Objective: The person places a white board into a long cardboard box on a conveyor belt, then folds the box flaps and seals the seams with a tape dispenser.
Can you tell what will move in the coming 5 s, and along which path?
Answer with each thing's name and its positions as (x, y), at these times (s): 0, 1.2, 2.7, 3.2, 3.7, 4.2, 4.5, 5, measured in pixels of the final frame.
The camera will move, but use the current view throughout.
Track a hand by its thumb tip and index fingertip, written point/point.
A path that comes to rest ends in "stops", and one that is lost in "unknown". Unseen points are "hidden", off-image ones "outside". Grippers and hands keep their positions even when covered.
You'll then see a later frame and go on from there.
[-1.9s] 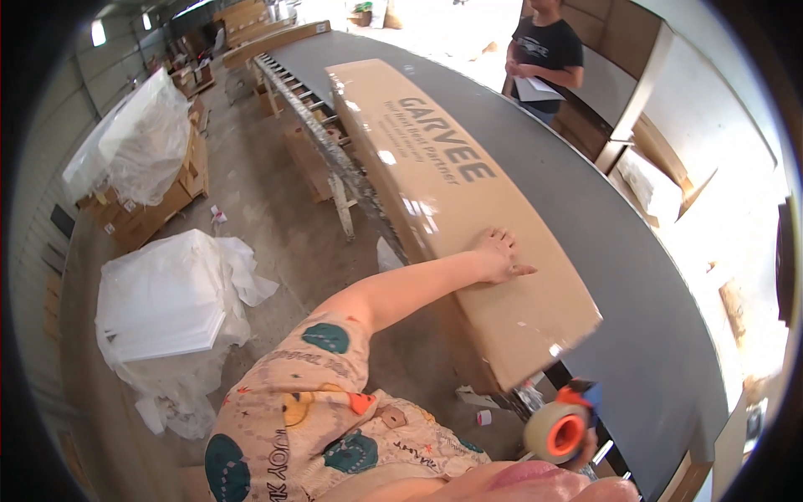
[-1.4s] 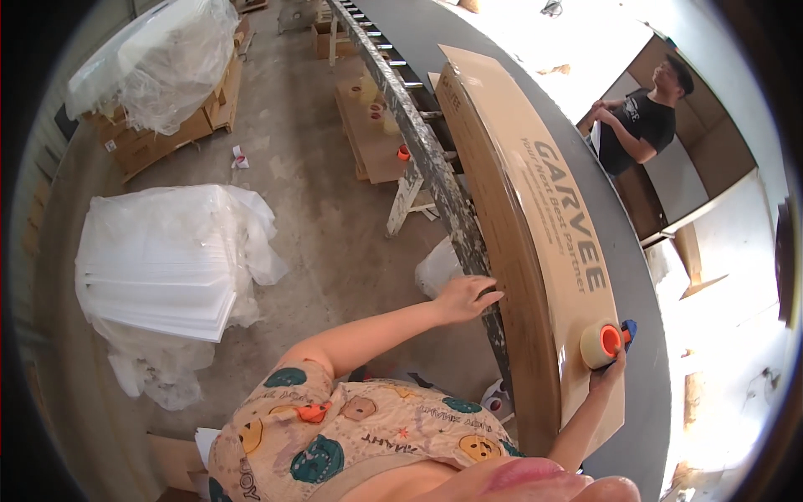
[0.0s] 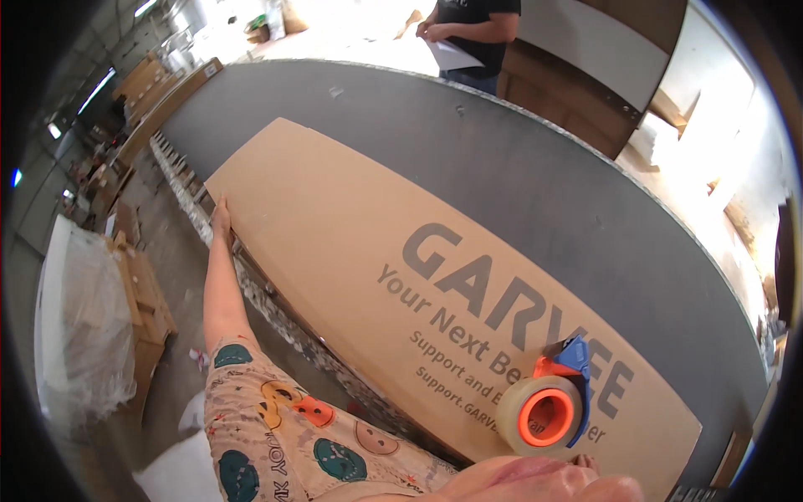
long GARVEE cardboard box: (433, 295) (491, 334) outside outside outside (388, 473) (390, 488) (360, 480)
blue and orange tape dispenser: (547, 404) (568, 324) hidden hidden outside outside (501, 449) outside
left hand: (226, 194)/(238, 197) (353, 249)/(362, 259) (340, 501)/outside (341, 500)/outside outside outside outside (306, 492)/outside
right hand: (552, 474)/(564, 462) (553, 352)/(599, 352) outside outside outside outside (529, 441)/(560, 434) outside

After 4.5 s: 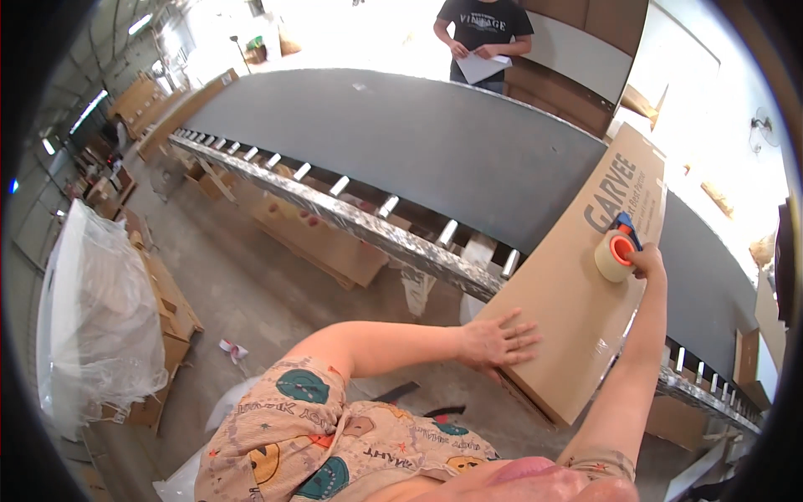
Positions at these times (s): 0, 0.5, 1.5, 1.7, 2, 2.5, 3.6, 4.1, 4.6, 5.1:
long GARVEE cardboard box: (592, 257) (585, 287) (568, 310) (572, 294) (547, 273) (516, 258) (575, 258) (548, 248) (507, 219) (518, 251)
blue and orange tape dispenser: (619, 250) (603, 410) (463, 393) (457, 390) (530, 464) (496, 450) (446, 350) (494, 467) (596, 415) (516, 440)
left hand: (497, 382)/(535, 352) (500, 357)/(539, 338) (487, 362)/(531, 347) (489, 357)/(549, 351) (473, 287)/(474, 248) (458, 272)/(467, 275) (458, 400)/(488, 409) (599, 425)/(611, 410) (589, 385)/(594, 381) (595, 400)/(593, 386)
right hand: (626, 254)/(638, 255) (610, 423)/(607, 417) (461, 397)/(489, 399) (469, 385)/(487, 386) (556, 467)/(550, 453) (509, 451)/(516, 433) (469, 362)/(485, 360) (505, 475)/(501, 466) (607, 393)/(595, 390) (500, 446)/(524, 446)

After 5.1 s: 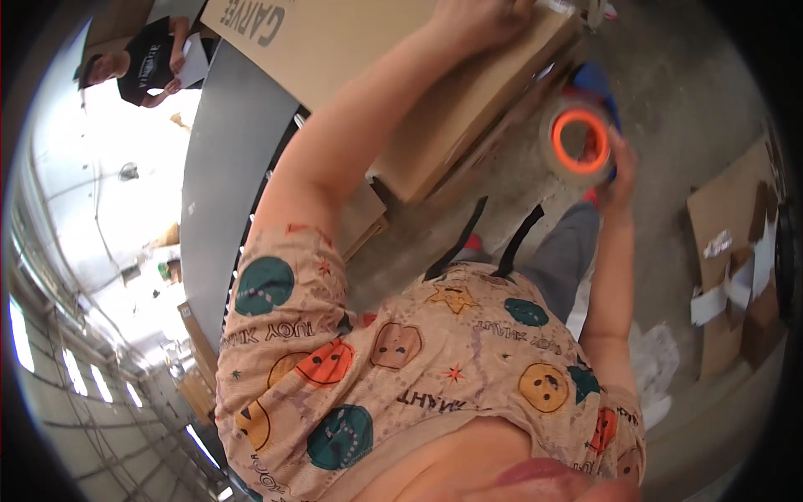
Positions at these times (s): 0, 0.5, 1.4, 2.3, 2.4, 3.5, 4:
long GARVEE cardboard box: (364, 50) (271, 41) stops
blue and orange tape dispenser: (580, 132) (404, 233) (627, 258) (744, 146) (748, 146) hidden hidden
left hand: outside (359, 194)/(374, 180) (551, 97)/(576, 65) outside unknown
right hand: (588, 152)/(602, 121) (413, 232)/(427, 203) (648, 255)/(649, 244) (754, 159)/(742, 146) (758, 157)/(747, 144) unknown

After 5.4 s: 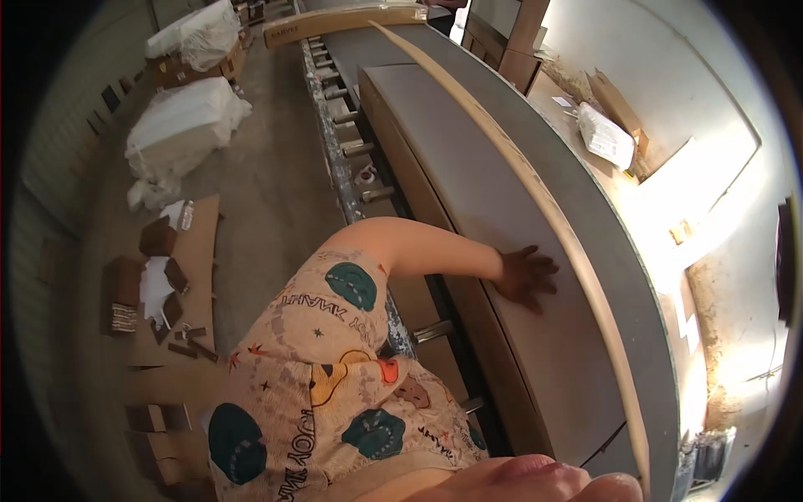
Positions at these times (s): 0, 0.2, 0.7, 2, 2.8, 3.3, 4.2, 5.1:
long GARVEE cardboard box: (502, 251) (502, 251) (502, 251) (502, 251) (459, 164) (483, 213) (501, 243) (486, 215)
long white board: (521, 232) (517, 227) (491, 189) (470, 145) (451, 130) (494, 189) hidden hidden
left hand: (533, 313)/(552, 289) (493, 261)/(496, 238) (488, 243)/(483, 224) (413, 108)/(422, 96) (398, 63)/(393, 60) (452, 241)/(459, 237) (461, 243)/(455, 221) (486, 327)/(513, 302)
right hand: (627, 481)/(639, 483) (584, 476)/(602, 472) (562, 402)/(564, 404) (517, 266)/(531, 258) (511, 251)/(521, 242) (507, 224)/(517, 220) (504, 342)/(537, 304) (567, 303)/(585, 301)

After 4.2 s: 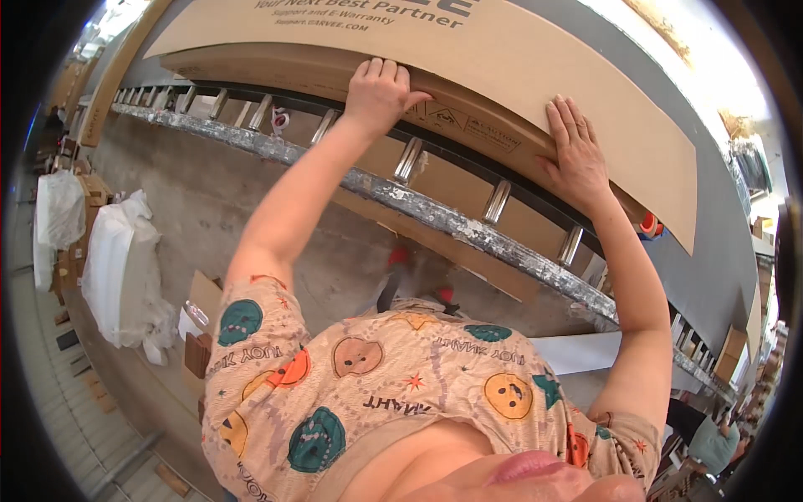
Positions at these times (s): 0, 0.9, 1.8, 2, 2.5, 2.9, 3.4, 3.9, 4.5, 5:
blue and orange tape dispenser: (649, 226) (649, 226) (649, 226) (649, 226) (606, 209) (511, 264) (482, 110) (412, 136) (409, 117) (410, 144)
long GARVEE cardboard box: (452, 69) (408, 50) (408, 38) (431, 58) (407, 45) (356, 40) (338, 53) (336, 52) (323, 52) (336, 38)
left hand: (431, 101)/(406, 87) (522, 157)/(529, 118) (531, 166)/(551, 135) (498, 139)/(521, 106) (497, 146)/(515, 113) (511, 139)/(521, 112) (484, 127)/(499, 109) (455, 113)/(470, 100) (446, 112)/(460, 97) (455, 106)/(474, 87)
right hand: (546, 159)/(552, 105) (564, 83)/(575, 71) (559, 56)/(563, 47) (577, 199)/(570, 202) (609, 197)/(594, 199) (557, 275)/(551, 255) (538, 99)/(563, 112) (509, 135)/(529, 133) (482, 122)/(518, 116) (463, 136)/(474, 136)

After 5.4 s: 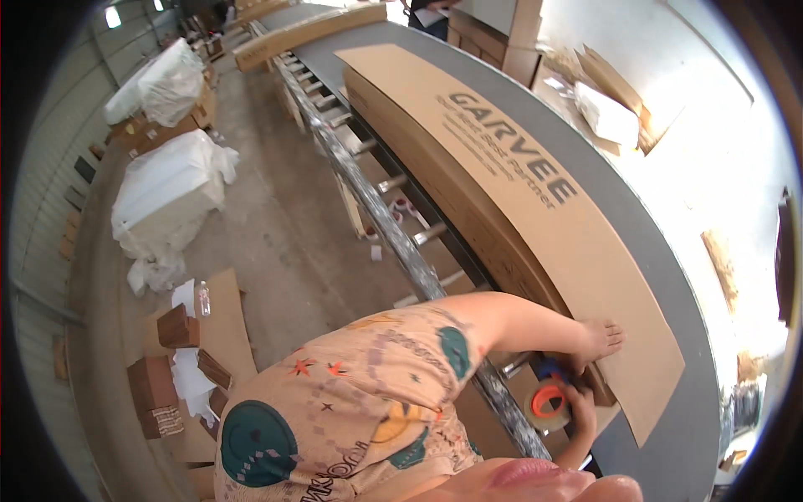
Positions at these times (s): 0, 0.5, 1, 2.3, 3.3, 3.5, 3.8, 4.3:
blue and orange tape dispenser: (548, 397) (474, 221) (442, 241) (508, 145) stops
long GARVEE cardboard box: (514, 195) (468, 164) (455, 159) (430, 123) (422, 116) (415, 110) (417, 99) (412, 97)
left hand: (584, 357)/(611, 335) (483, 218)/(497, 196) (486, 230)/(499, 209) (389, 138)/(395, 113) (393, 130)/(398, 109) (386, 126)/(386, 111) (395, 123)/(404, 103) (389, 125)/(397, 105)
right hand: (559, 387)/(560, 375) (508, 255)/(530, 258) (460, 270)/(497, 274) (455, 161)/(469, 136) (429, 159)/(440, 126) (426, 164)/(439, 130) (421, 159)/(438, 128) (423, 108)/(441, 100)

